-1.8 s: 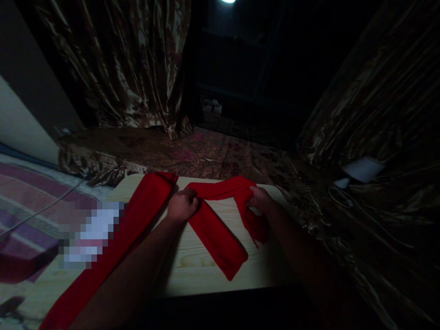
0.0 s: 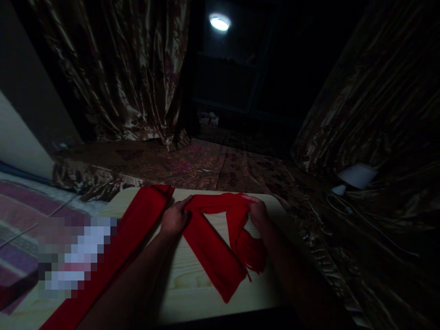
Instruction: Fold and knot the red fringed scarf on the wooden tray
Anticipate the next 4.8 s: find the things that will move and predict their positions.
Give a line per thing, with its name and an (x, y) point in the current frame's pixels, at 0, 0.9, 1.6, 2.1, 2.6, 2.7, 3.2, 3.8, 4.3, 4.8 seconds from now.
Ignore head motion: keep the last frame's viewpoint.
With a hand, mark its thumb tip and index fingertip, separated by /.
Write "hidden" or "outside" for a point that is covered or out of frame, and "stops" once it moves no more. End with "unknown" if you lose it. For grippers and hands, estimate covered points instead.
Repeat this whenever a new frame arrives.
left hand: (186, 210)/(190, 196) (188, 211)/(191, 197) (188, 210)/(191, 197) (183, 231)/(179, 226) unknown

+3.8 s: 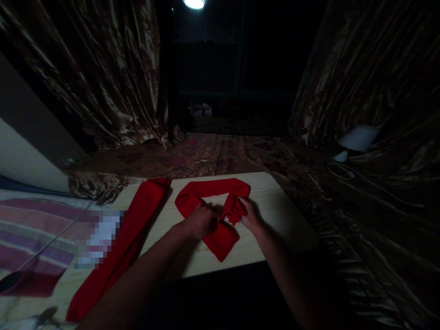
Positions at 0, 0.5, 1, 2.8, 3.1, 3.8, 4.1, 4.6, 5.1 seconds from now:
red fringed scarf: (213, 214) (210, 220) (210, 220) (208, 219) (207, 222) (208, 213) stops
left hand: (212, 227)/(218, 227) (203, 237)/(214, 238) (205, 241)/(222, 237) (208, 210)/(213, 208) (198, 209)/(192, 203) (199, 232)/(194, 223) (202, 238)/(201, 222) (189, 236)/(185, 234) (191, 242)/(183, 243)

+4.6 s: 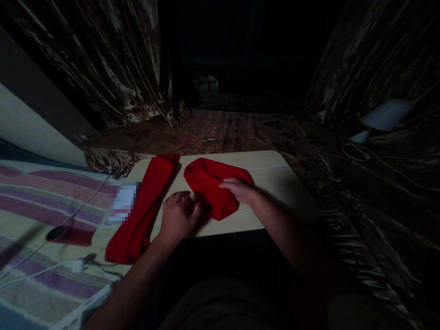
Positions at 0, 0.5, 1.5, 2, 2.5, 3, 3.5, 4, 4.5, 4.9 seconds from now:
red fringed scarf: (214, 190) (214, 189) (215, 189) (216, 188) (219, 187) (219, 186) (224, 191) (224, 191) (225, 187) (226, 188)
left hand: (199, 204)/(196, 203) (201, 210)/(193, 211) (207, 212)/(211, 205) (212, 212)/(212, 197) (211, 201)/(213, 192) (209, 204)/(208, 201) (222, 191)/(223, 180) (222, 195)/(223, 188) (233, 188)/(228, 178) (224, 182)/(222, 176)
right hand: (217, 187)/(216, 186) (218, 190)/(218, 187) (249, 179)/(243, 173) (244, 177)/(243, 173) (230, 203)/(228, 194) (239, 189)/(241, 188) (244, 180)/(246, 172) (256, 176)/(248, 164) (243, 166)/(235, 161) (247, 165)/(243, 155)

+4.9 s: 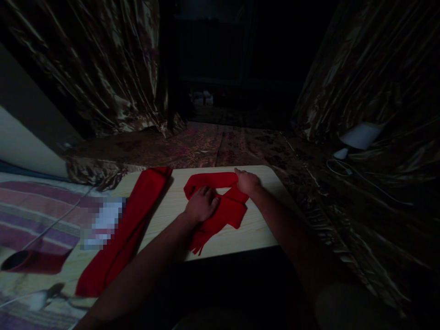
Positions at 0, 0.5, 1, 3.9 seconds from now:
right hand: (240, 180)/(236, 169) (250, 178)/(244, 168) (251, 181)/(245, 171) (239, 195)/(236, 197)

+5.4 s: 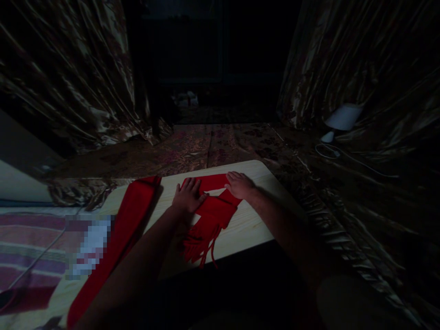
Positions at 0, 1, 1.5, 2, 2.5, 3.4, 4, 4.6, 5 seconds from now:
red fringed scarf: (212, 207) (211, 205) (209, 198) (210, 193) stops
left hand: (206, 194)/(200, 179) (187, 184)/(178, 184) (188, 178)/(180, 177) (189, 183)/(187, 181) (204, 218)/(206, 217) (213, 213)/(216, 208) (210, 212)/(215, 208) (211, 213)/(209, 208) (194, 230)/(195, 223)
right hand: (225, 185)/(225, 175) (237, 174)/(237, 173) (231, 172)/(231, 168) (236, 169)/(235, 164) (239, 170)/(239, 167) (218, 191)/(221, 191) (223, 197)/(213, 183) (222, 193)/(217, 187) (241, 170)/(239, 170)

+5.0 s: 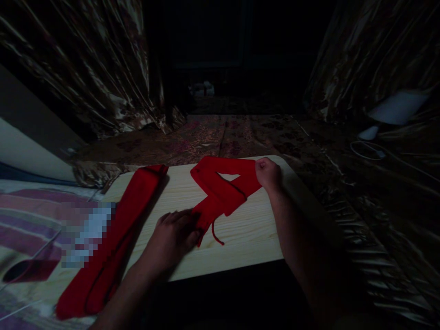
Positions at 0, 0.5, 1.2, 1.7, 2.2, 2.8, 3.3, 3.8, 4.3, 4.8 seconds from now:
left hand: (198, 230)/(199, 221) (218, 217)/(211, 204) (198, 230)/(205, 222) (209, 185)/(211, 176) (212, 192)/(214, 181) (205, 192)/(211, 184) (206, 191)/(210, 189) (204, 189)/(208, 189) (203, 190)/(208, 187) (221, 205)/(224, 188)
right hand: (257, 165)/(255, 165) (255, 167)/(253, 168) (256, 168)/(253, 168) (259, 166)/(263, 164) (256, 169)/(259, 162) (260, 165)/(262, 162) (247, 198)/(238, 195) (247, 193)/(241, 196) (246, 194)/(239, 194) (241, 180)/(237, 177)

